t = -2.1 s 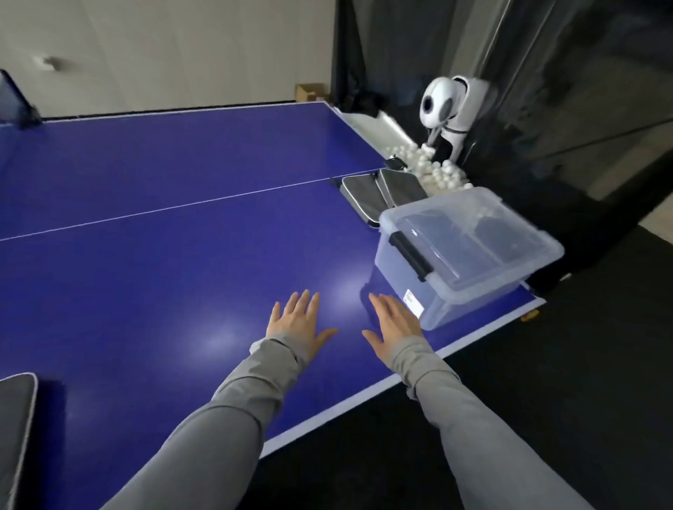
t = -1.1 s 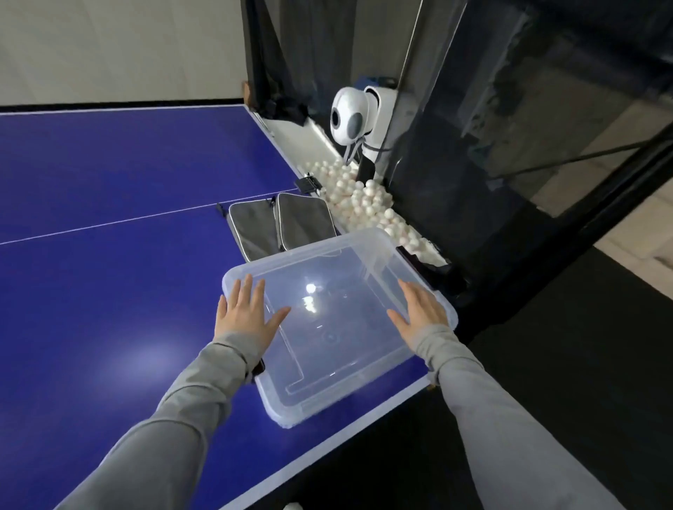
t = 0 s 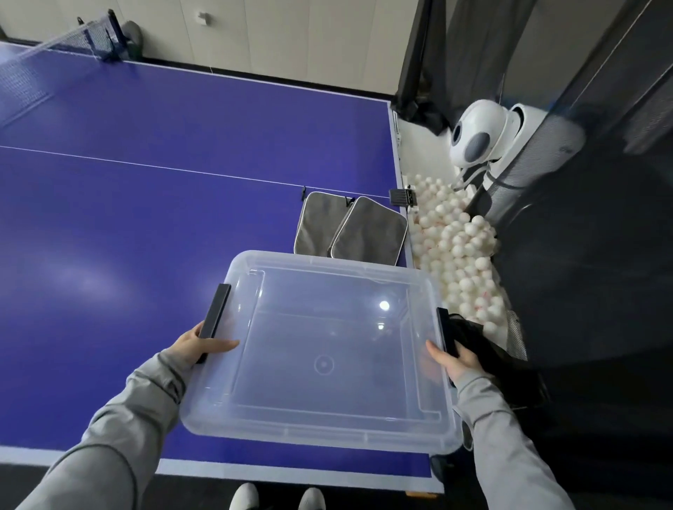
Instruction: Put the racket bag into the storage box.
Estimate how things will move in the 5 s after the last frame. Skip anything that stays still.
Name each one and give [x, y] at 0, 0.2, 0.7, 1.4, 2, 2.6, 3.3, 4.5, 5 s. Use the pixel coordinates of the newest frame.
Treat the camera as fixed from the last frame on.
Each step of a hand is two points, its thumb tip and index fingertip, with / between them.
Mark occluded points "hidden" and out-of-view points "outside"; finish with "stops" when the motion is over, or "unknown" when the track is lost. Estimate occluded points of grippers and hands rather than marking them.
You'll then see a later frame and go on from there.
clear plastic box lid: [327, 345] [327, 345] [327, 345] [329, 346] [322, 296] [215, 219] [173, 196] [188, 208] [188, 209]
left hand: [237, 347]/[240, 328] [231, 347]/[239, 333] [230, 348]/[232, 332] [248, 345]/[222, 304] [233, 302]/[202, 258] [130, 222]/[100, 194] [114, 199]/[98, 180] [139, 220]/[119, 200] [78, 275]/[68, 251]
right hand: [426, 344]/[430, 339] [426, 345]/[429, 340] [427, 348]/[434, 341] [424, 354]/[440, 336] [415, 304]/[445, 282] [303, 222]/[334, 220] [230, 211]/[262, 204] [234, 228]/[260, 216] [179, 264]/[202, 245]

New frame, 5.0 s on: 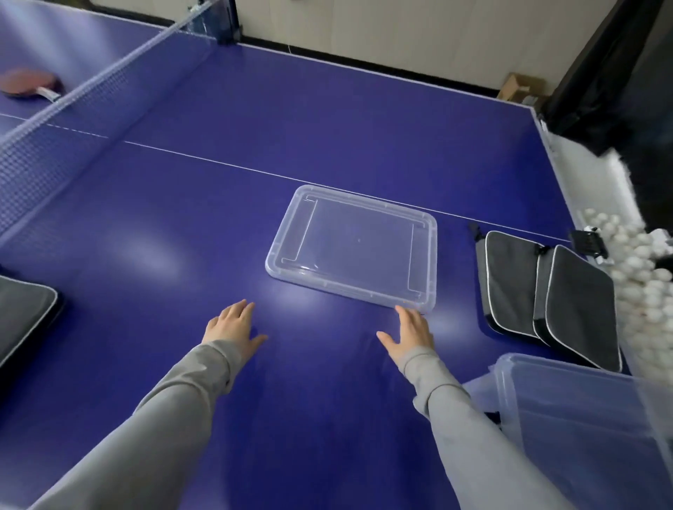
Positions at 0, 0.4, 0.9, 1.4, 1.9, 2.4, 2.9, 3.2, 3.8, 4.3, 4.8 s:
gray racket bag with white piping: [21, 315] [21, 315] [21, 315] [21, 315] outside outside [134, 404] outside outside outside outside
left hand: [267, 330]/[249, 296] [188, 422]/[172, 381] outside outside outside outside [112, 401]/[100, 391] outside [506, 500]/[501, 428] [638, 497]/[596, 425] [589, 508]/[528, 448]
right hand: [380, 329]/[398, 303] [298, 406]/[312, 369] [128, 410]/[155, 368] outside/[45, 341] outside/[40, 341] [27, 366]/[92, 327] [185, 480]/[255, 463] outside outside outside outside

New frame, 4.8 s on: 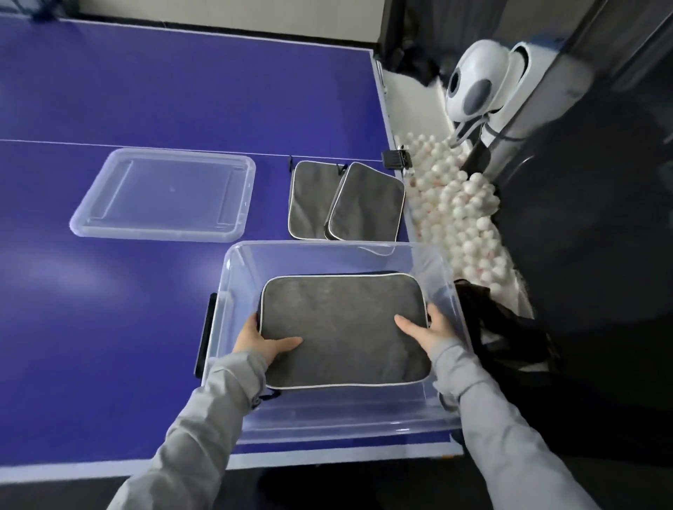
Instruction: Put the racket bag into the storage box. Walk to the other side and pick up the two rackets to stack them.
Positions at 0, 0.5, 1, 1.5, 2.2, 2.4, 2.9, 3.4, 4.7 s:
gray racket bag with white piping: [345, 329] [338, 344] [336, 343] [328, 341] [328, 341] [328, 341] hidden hidden hidden
left hand: [301, 342]/[274, 316] [299, 353]/[272, 334] [299, 352]/[267, 331] [301, 314]/[282, 279] [95, 394]/[50, 369] [38, 501]/outside outside outside outside
right hand: [392, 319]/[406, 310] [377, 339]/[389, 333] [376, 336]/[401, 327] [357, 302]/[375, 276] [156, 342]/[150, 300] [83, 429]/[70, 389] outside outside outside

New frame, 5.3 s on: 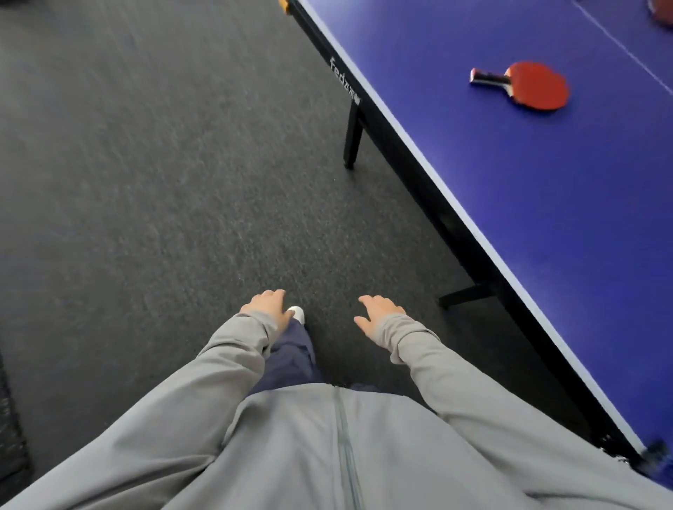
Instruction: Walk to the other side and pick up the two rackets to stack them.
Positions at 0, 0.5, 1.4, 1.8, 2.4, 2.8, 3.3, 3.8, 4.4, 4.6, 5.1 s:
dark red racket with gray and white handle: outside outside outside outside outside outside outside outside [664, 147] [652, 146] [640, 154]
bright red racket with red and black handle: [532, 85] [532, 85] [532, 85] [532, 85] [532, 85] [532, 85] [532, 85] [532, 85] [532, 85] [523, 93] [544, 115]
left hand: [291, 309]/[280, 293] [373, 222]/[371, 206] [581, 189]/[585, 167] [640, 168]/[641, 141] [660, 160]/[640, 143] [653, 163]/[635, 145] [655, 160]/[635, 145] [623, 155]/[627, 142] [487, 95]/[480, 70] [482, 94]/[477, 87] [511, 127]/[505, 121]
right hand: [356, 315]/[362, 298] [411, 251]/[424, 245] [593, 237]/[608, 239] [655, 205]/outside outside outside outside outside [629, 189]/[637, 200] [614, 190]/[622, 201] [593, 197]/[601, 208]

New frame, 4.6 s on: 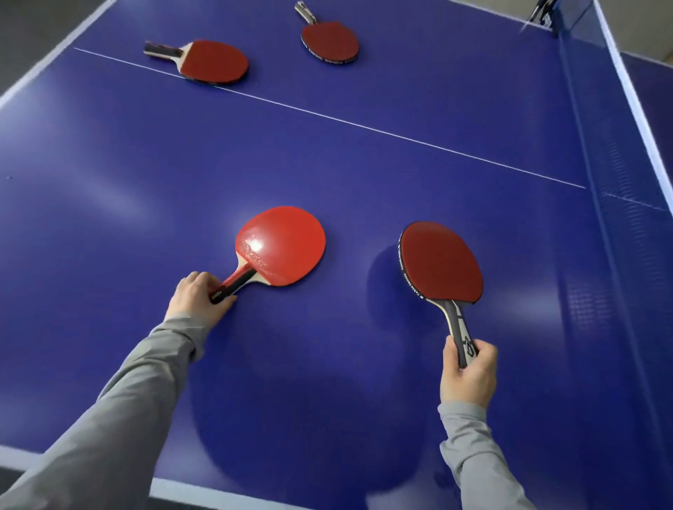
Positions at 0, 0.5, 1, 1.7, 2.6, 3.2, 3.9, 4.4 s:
dark red racket with gray and white handle: [443, 270] [443, 300] [424, 316] [380, 321] [383, 319] [374, 321] [452, 412] outside
bright red racket with red and black handle: [277, 249] [317, 280] [358, 317] [402, 351] [337, 336] [404, 351] [489, 433] outside
left hand: [233, 301]/[219, 294] [297, 343]/[284, 345] [378, 388]/[368, 401] [349, 372]/[374, 396] [375, 414]/[369, 389] [362, 407]/[358, 396] outside outside
right hand: [449, 340]/[465, 348] [442, 378]/[459, 386] [421, 394]/[440, 402] [363, 402]/[386, 401] [450, 428]/[453, 423] [441, 452]/[447, 445] outside outside

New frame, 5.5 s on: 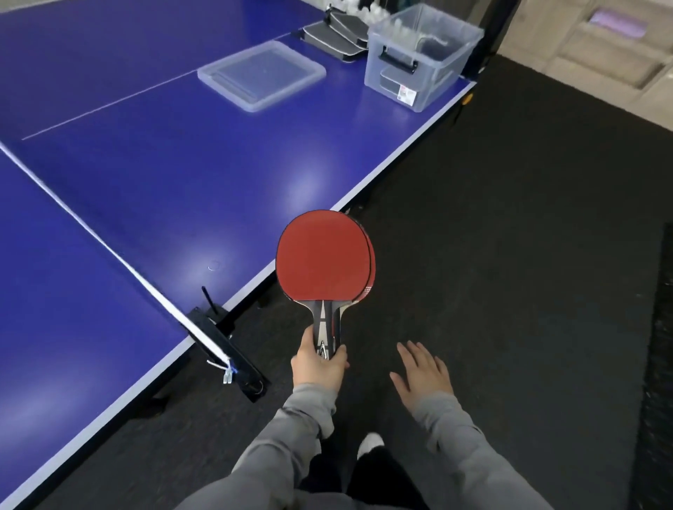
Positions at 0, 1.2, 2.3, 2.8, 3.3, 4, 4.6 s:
dark red racket with gray and white handle: [323, 264] [201, 216] [168, 234] [169, 236] [169, 236] [169, 236] hidden
bright red racket with red and black handle: [371, 273] [236, 203] [201, 216] [203, 218] [203, 218] [203, 218] hidden
left hand: [340, 346]/[331, 332] [255, 250]/[247, 249] [219, 264]/[204, 272] [226, 259]/[193, 270] [271, 222]/[243, 212] [367, 163]/[347, 152] [438, 92]/[415, 82]
right hand: [393, 369]/[401, 339] [333, 215]/[328, 206] [285, 207]/[275, 198] [285, 208]/[275, 199] [300, 202]/[293, 191] [400, 162]/[397, 150] [484, 115]/[482, 104]

